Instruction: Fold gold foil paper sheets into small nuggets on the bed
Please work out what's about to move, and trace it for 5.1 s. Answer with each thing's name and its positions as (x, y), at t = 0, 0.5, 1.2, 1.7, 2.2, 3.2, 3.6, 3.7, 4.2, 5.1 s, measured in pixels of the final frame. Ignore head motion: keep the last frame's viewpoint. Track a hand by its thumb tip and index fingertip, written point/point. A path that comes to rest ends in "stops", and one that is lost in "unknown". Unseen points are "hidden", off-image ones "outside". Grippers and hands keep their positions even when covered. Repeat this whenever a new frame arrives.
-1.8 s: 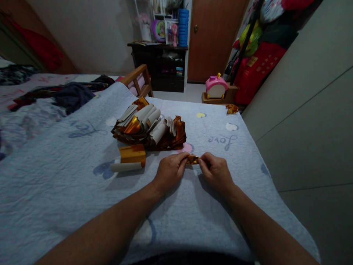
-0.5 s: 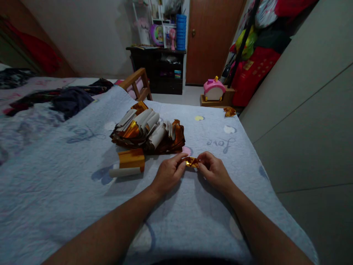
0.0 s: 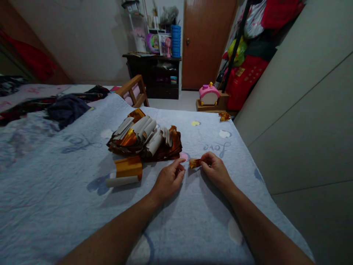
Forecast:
small folded gold foil nugget: (195, 163) (219, 148) hidden hidden (227, 123) stops
left hand: (184, 171)/(187, 161) (185, 175)/(189, 172) (185, 174)/(190, 173) (185, 175)/(189, 175) (185, 175)/(189, 175) (171, 163)/(177, 160) (167, 160)/(170, 153) (165, 160)/(168, 152) (174, 166)/(182, 157) (172, 167)/(170, 148)
right hand: (201, 163)/(201, 162) (225, 148)/(226, 147) unknown

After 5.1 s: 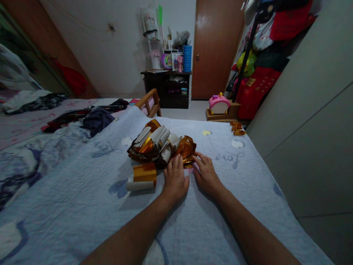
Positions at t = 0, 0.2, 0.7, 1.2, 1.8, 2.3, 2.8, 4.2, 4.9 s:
flat gold foil sheet: (187, 160) (188, 161) (195, 162) (198, 162) (202, 159) (203, 155) (186, 147) hidden hidden
curled gold foil sheet with white back: (143, 177) (143, 177) (143, 177) (143, 177) (143, 177) (143, 177) (143, 177) (143, 177) (149, 182)
left hand: (184, 175)/(183, 157) (185, 176)/(185, 157) (197, 188)/(208, 178) (184, 170)/(179, 162) (188, 173)/(185, 161) (183, 171)/(179, 153) (180, 170)/(175, 152) (181, 175)/(188, 166) (153, 170)/(157, 166)
right hand: (196, 168)/(190, 157) (196, 168)/(191, 157) (205, 161)/(206, 157) (210, 161)/(212, 157) (213, 160)/(214, 156) (214, 158)/(215, 147) (194, 149)/(188, 136) unknown

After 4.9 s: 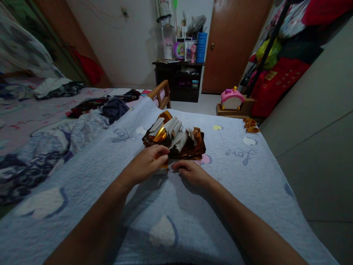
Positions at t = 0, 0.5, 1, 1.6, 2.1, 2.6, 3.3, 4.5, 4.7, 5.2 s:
curled gold foil sheet with white back: (162, 169) (176, 169) (202, 177) (208, 187) (202, 178) (202, 178) (206, 179) stops
left hand: (167, 158)/(170, 155) (166, 184)/(168, 184) (201, 170)/(196, 162) (198, 174)/(203, 166) (198, 172)/(201, 170) (205, 174)/(205, 169) (205, 173)/(204, 172) (203, 172)/(202, 173) stops
right hand: (181, 171)/(171, 171) (187, 187)/(180, 167) (212, 179)/(206, 162) (215, 184)/(207, 179) (211, 185)/(206, 186) (208, 175)/(203, 172) (213, 171)/(215, 172) (213, 171)/(210, 173) stops

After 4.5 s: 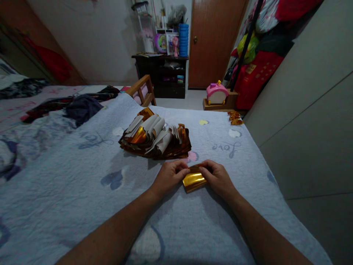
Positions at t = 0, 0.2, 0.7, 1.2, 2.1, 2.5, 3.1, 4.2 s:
left hand: (189, 171)/(189, 172) (189, 170)/(188, 173) (188, 170)/(186, 173) (185, 170)/(184, 174) (198, 186)/(205, 183) (194, 188)/(198, 186) stops

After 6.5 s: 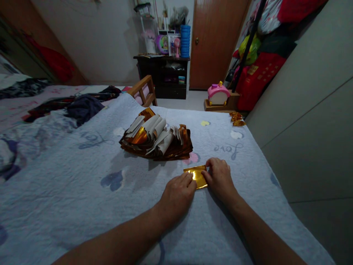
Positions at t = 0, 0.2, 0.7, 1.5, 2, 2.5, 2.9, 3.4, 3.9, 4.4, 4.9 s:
left hand: (192, 185)/(195, 187) (193, 186)/(195, 187) (192, 186)/(193, 182) (190, 188)/(193, 183) (195, 195)/(192, 184) (196, 187)/(193, 190) (192, 188)/(193, 188) (192, 183)/(192, 185) (191, 179)/(188, 184) (190, 178)/(186, 182) (189, 178)/(186, 181)
right hand: (206, 170)/(205, 169) (202, 175)/(200, 179) (198, 181)/(199, 178) (210, 183)/(211, 168) (210, 185)/(206, 177) (206, 187)/(203, 182) (205, 182)/(204, 184) (206, 180)/(206, 186) (206, 178)/(208, 182) stops

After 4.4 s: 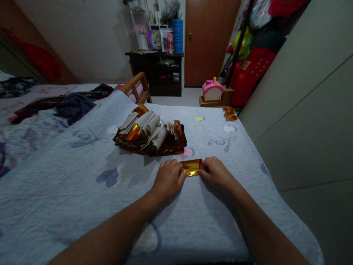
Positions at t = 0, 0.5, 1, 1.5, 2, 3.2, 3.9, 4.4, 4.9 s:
left hand: (185, 171)/(182, 176) (184, 171)/(182, 175) (185, 171)/(186, 173) (187, 172)/(188, 175) (189, 175)/(191, 175) (187, 174)/(186, 174) (184, 174)/(184, 174) (183, 174)/(185, 173) (184, 175)/(190, 159)
right hand: (201, 170)/(202, 174) (200, 170)/(202, 173) (199, 168)/(198, 173) (201, 171)/(201, 172) (199, 168)/(200, 171) (198, 169)/(198, 172) (192, 171)/(199, 166) (206, 167)/(206, 164) (194, 172)/(193, 161)

